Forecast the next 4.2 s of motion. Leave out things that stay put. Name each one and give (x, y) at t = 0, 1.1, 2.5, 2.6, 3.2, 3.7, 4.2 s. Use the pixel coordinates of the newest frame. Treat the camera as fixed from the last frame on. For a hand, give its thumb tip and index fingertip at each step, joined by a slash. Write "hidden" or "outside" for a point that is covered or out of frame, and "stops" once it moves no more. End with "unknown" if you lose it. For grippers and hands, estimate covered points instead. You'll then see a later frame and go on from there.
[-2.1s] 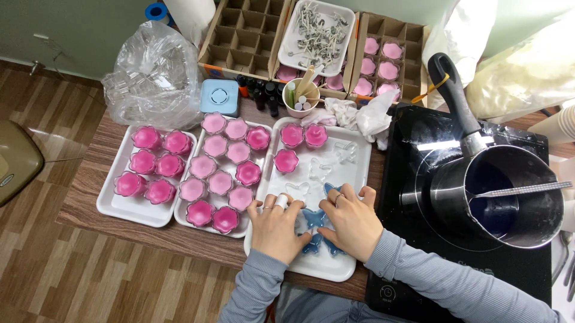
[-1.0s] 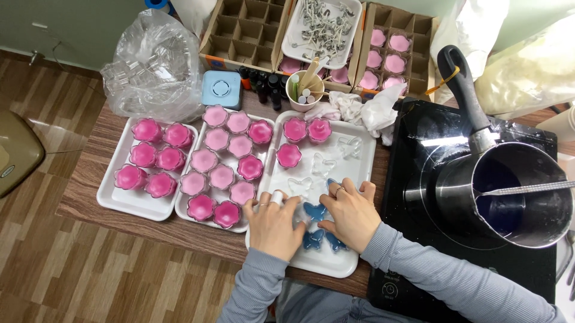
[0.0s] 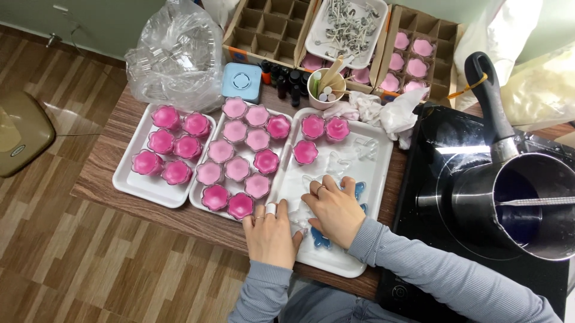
metal spoon: (532, 202) (532, 202) (505, 220) (496, 220) (481, 224) (492, 217) (546, 224)
clear butterfly mold: (300, 215) (413, 232) (500, 212) (501, 207) (497, 199) (493, 192) (545, 197)
left hand: (301, 234)/(282, 201) (392, 247)/(378, 212) (473, 231)/(470, 195) (476, 227)/(470, 192) (473, 220)/(465, 185) (471, 213)/(459, 175) (519, 218)/(509, 178)
right hand: (314, 224)/(307, 198) (408, 250)/(423, 211) outside outside (571, 246)/(554, 253) outside outside

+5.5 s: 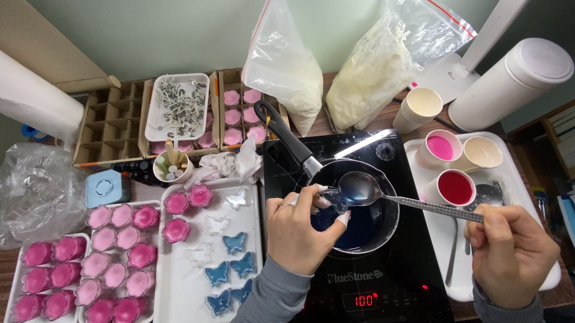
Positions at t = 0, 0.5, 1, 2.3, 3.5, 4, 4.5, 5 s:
metal spoon: (409, 202) (410, 210) (414, 205) (368, 218) (405, 196) (407, 195) (409, 195) (410, 209)
clear butterfly mold: (334, 200) (339, 200) (337, 201) (318, 201) (329, 199) (329, 200) (330, 201) (332, 204)
left hand: (345, 217)/(322, 193) (344, 218)/(322, 193) (343, 218)/(320, 195) (321, 224)/(300, 199) (337, 219)/(315, 199) stops
right hand: (492, 213)/(475, 225) (499, 228)/(487, 237) (510, 223)/(497, 234) (417, 210)/(413, 221) (487, 190)/(476, 207) (492, 186)/(481, 205) (498, 186)/(483, 198) (505, 226)/(500, 223)

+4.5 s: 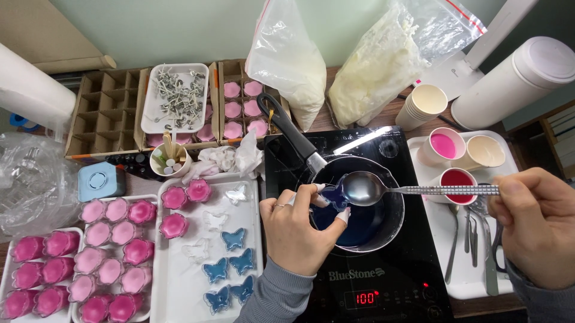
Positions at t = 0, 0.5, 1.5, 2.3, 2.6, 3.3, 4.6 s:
metal spoon: (415, 190) (414, 205) (440, 172) (380, 202) (389, 196) (422, 184) (424, 176)
left hand: (344, 212)/(322, 194) (346, 215)/(322, 193) (341, 217)/(318, 193) (335, 217)/(313, 192) (331, 217)/(308, 191) (340, 215)/(316, 192) (338, 217)/(315, 192)
right hand: (506, 182)/(491, 195) (512, 223)/(506, 220) (540, 176)/(530, 197) (428, 196)/(422, 206) (447, 189)/(441, 201) (511, 178)/(502, 201) (504, 177)/(494, 200)

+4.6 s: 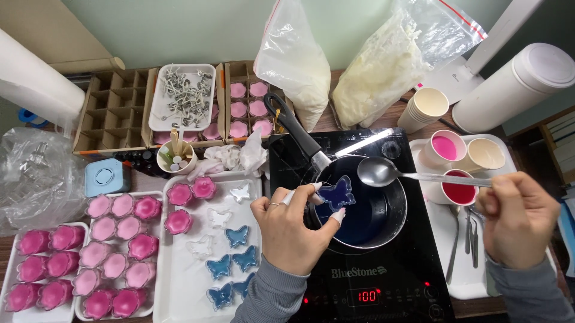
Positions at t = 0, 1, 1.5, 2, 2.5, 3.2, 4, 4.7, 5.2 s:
metal spoon: (424, 177) (372, 193) (378, 191) stops
clear butterfly mold: (336, 193) (335, 199) (343, 202) (342, 221) (283, 270) (177, 308) (186, 295) (189, 294) (198, 301)
left hand: (340, 215)/(318, 191) (338, 222)/(317, 196) (345, 224)/(325, 198) (345, 244)/(324, 212) (286, 294)/(261, 262) outside/(160, 300) (187, 313)/(175, 283) (189, 312)/(176, 284) (188, 268)/(185, 252)
right hand: (502, 179)/(492, 201) (408, 181)/(411, 188) (390, 208)/(395, 178) (356, 241)/(355, 199) (300, 289)/(296, 249) outside/(190, 288) (196, 308)/(198, 279) (201, 306)/(202, 275) (215, 248)/(210, 229)

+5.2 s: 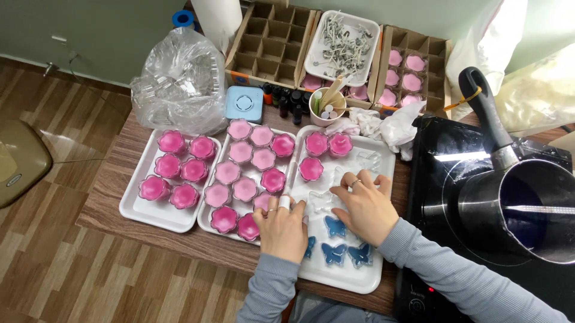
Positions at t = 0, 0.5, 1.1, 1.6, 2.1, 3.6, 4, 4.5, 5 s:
metal spoon: (537, 209) (537, 209) (537, 209) (537, 209) (535, 220) (512, 235) (557, 234) outside outside
clear butterfly mold: (319, 200) (322, 203) (341, 209) (448, 254) (480, 252) (492, 225) (516, 219) (539, 212) (545, 216)
left hand: (302, 219)/(302, 203) (310, 216)/(307, 196) (337, 226)/(329, 197) (438, 274)/(429, 237) (474, 273)/(464, 240) (489, 245)/(475, 210) (515, 241)/(497, 206) (545, 239)/(520, 203) (557, 239)/(528, 207)
right hand: (335, 209)/(334, 189) (331, 214)/(332, 193) (352, 223)/(359, 198) (480, 283)/(499, 248) outside outside outside outside outside

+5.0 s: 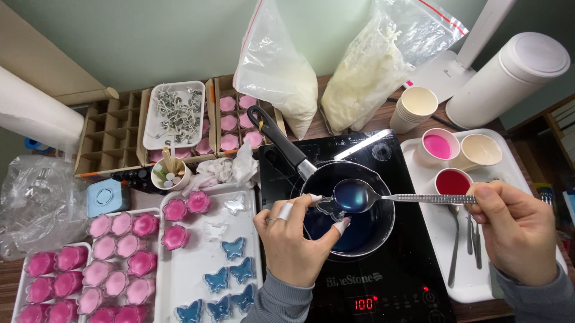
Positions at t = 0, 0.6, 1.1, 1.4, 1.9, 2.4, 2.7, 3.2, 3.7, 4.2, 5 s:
metal spoon: (402, 197) (407, 196) (408, 205) (405, 215) (420, 179) (376, 208) (365, 215) (377, 204) (404, 178) (394, 184) (397, 206)
clear butterfly mold: (331, 206) (335, 205) (334, 205) (332, 205) (323, 203) (316, 204) (315, 205) (312, 203) (315, 203) (322, 205) (323, 206)
left hand: (344, 223)/(314, 204) (344, 222)/(316, 203) (343, 221)/(315, 202) (341, 221)/(312, 202) (332, 224)/(304, 204) (324, 227)/(298, 205) (324, 228)/(295, 207) (321, 226)/(291, 205) (325, 225)/(298, 205) (333, 223)/(307, 204) (332, 223)/(306, 203)
right hand: (481, 191)/(465, 200) (489, 193)/(480, 209) (490, 211)/(489, 221) (482, 237)/(491, 244) (500, 173)/(491, 200) (423, 195)/(421, 207) (405, 200)/(408, 215) (428, 191)/(420, 200) (476, 167)/(463, 176) (463, 168)/(452, 179) (478, 214)/(481, 221)

